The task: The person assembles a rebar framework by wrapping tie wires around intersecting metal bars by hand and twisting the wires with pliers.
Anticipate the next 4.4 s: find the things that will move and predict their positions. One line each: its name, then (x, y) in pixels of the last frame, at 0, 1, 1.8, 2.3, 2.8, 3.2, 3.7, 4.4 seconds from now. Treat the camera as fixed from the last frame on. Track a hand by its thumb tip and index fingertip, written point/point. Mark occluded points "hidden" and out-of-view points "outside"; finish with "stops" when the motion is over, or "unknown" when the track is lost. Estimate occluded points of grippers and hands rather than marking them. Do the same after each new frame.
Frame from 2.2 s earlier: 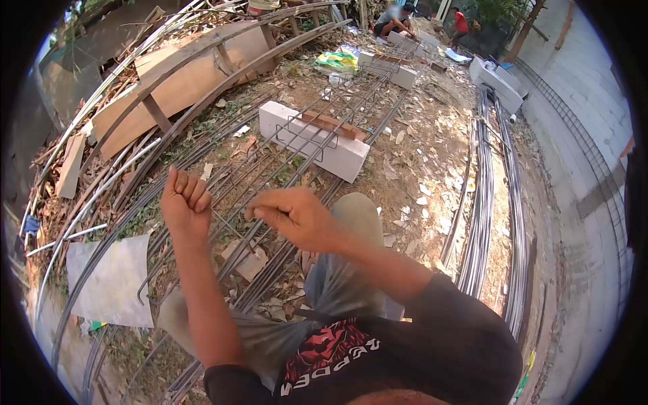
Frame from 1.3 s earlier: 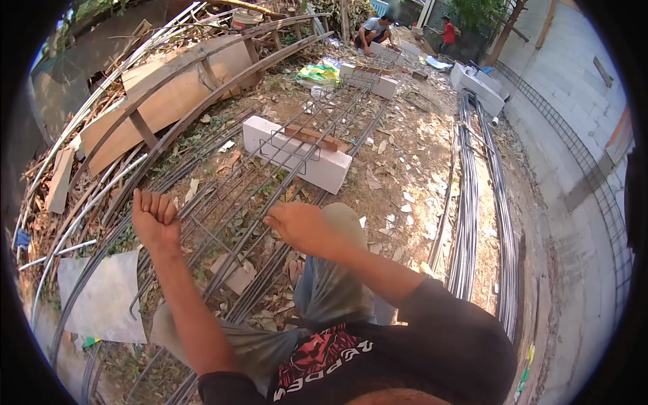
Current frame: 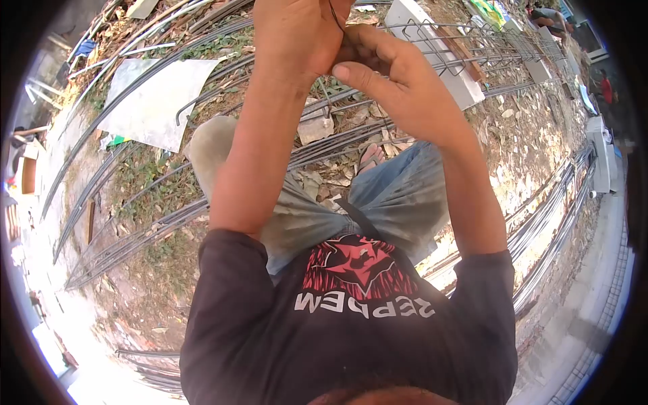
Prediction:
thin dark tie wire: (337, 20) outside (431, 10) (418, 14) (336, 20) (353, 23) (303, 11) (298, 49)
left hand: outside (301, 46)/(289, 57) (293, 37)/(282, 43) (239, 66)/(235, 69) outside outside/(278, 4) (290, 10)/(285, 24) (293, 50)/(291, 58)
right hand: (341, 72)/(330, 42) (436, 19)/(432, 12) (438, 31)/(437, 19) (427, 30)/(422, 19) (357, 32)/(349, 29) (373, 22)/(361, 14) (323, 8)/(320, 8) (308, 46)/(311, 45)

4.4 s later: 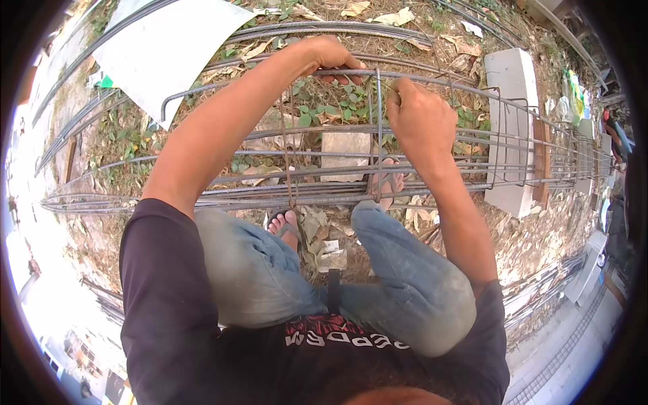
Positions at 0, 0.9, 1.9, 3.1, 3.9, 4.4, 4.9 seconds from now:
thin dark tie wire: (377, 79) (383, 69) (383, 69) (379, 74) (368, 70) (381, 54) (375, 72)
left hand: (367, 68)/(357, 77) (380, 61)/(372, 66) (381, 66)/(375, 66) (370, 77)/(373, 68) (367, 79)/(367, 76) (381, 76)/(377, 66) (385, 66)/(370, 61)
right hand: (397, 96)/(401, 96) (398, 82)/(402, 81) (390, 108)/(392, 87) (388, 89)/(395, 88) (373, 63)/(374, 61) (393, 29)/(393, 27) (492, 113)/(488, 86)

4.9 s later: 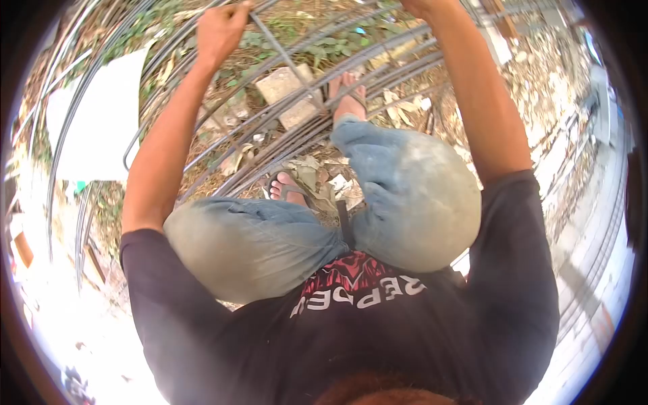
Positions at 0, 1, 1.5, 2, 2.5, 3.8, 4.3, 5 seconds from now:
pliers with orange and black handles: hidden hidden hidden hidden (486, 116) outside outside outside
thin dark tie wire: (251, 13) (248, 12) (246, 12) (248, 13) (247, 16) (237, 14) (230, 16) (236, 17)
left hand: (252, 3)/(243, 9) (253, 26)/(243, 10) (254, 23)/(246, 13) (254, 23)/(246, 9) (257, 24)/(247, 12) (248, 24)/(248, 16) (243, 24)/(244, 18) (250, 26)/(246, 27)
right hand: outside (432, 135)/(435, 143) (440, 142)/(444, 148) (444, 150)/(449, 151) (482, 151)/(488, 144) outside outside outside

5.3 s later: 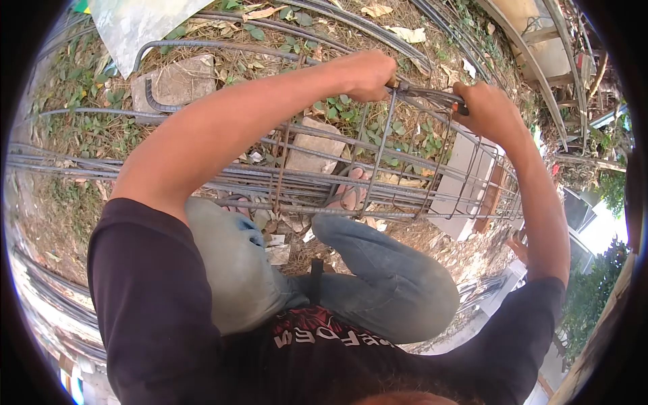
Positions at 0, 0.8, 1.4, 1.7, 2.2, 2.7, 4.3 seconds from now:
pliers with orange and black handles: (430, 95) (451, 78) (467, 75) (453, 72) (449, 73) (446, 85) (446, 278)
left hand: (384, 96)/(377, 90) (431, 98)/(436, 65) (462, 89)/(453, 70) (469, 91)/(457, 85) (474, 90)/(461, 77) (460, 61)/(431, 43) unknown
right hand: (458, 107)/(467, 97) (477, 99)/(495, 89) (481, 78)/(481, 67) (481, 51)/(473, 33) (476, 54)/(486, 49) (477, 99)/(485, 91) (431, 300)/(440, 289)

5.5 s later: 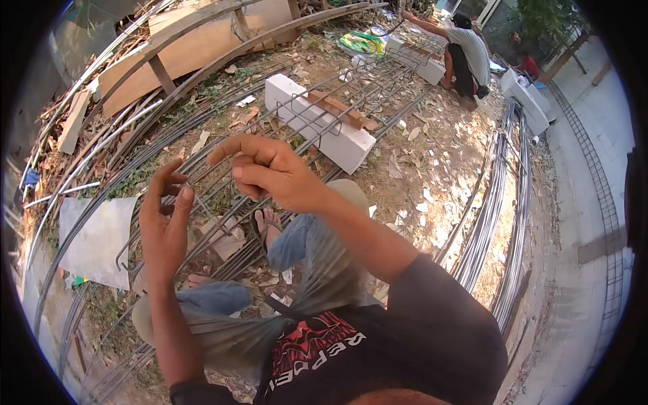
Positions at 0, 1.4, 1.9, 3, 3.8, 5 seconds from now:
thin dark tie wire: (200, 170) (195, 166) (220, 214) (183, 188) (202, 200) (202, 195)
left hand: (192, 186)/(187, 165) (177, 190)/(176, 189) (192, 210)/(192, 208) (164, 197)/(169, 202) (191, 191)/(189, 204) (198, 198)/(195, 199)
right hand: (237, 171)/(213, 160) (205, 156)/(199, 154) (229, 225)/(231, 217) (192, 188)/(185, 189) (208, 210)/(211, 212) (198, 187)/(201, 186)

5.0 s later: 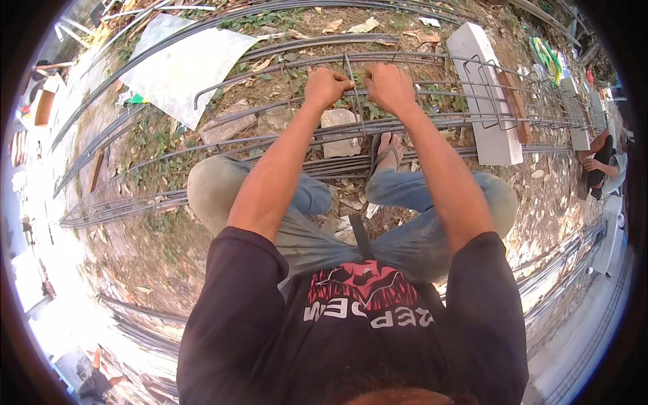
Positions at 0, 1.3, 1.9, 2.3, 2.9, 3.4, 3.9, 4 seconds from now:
pliers with orange and black handles: hidden hidden hidden hidden hidden (465, 195) (431, 179) (428, 174)
thin dark tie wire: (358, 86) (354, 87) (359, 91) (358, 89) (347, 71) (372, 96) stops
left hand: (353, 87)/(346, 85) (351, 94)/(349, 88) (351, 92)/(348, 87) (350, 92)/(348, 86) (349, 90)/(347, 87) (339, 98)/(336, 72) (323, 89)/(310, 65) (315, 94)/(303, 69)
right hand: (369, 80)/(369, 80) (358, 87)/(363, 84) (372, 108)/(369, 96) (372, 100)/(373, 96) (345, 60)/(346, 58) (485, 183)/(483, 183) (422, 187)/(435, 190) (410, 186)/(430, 185)

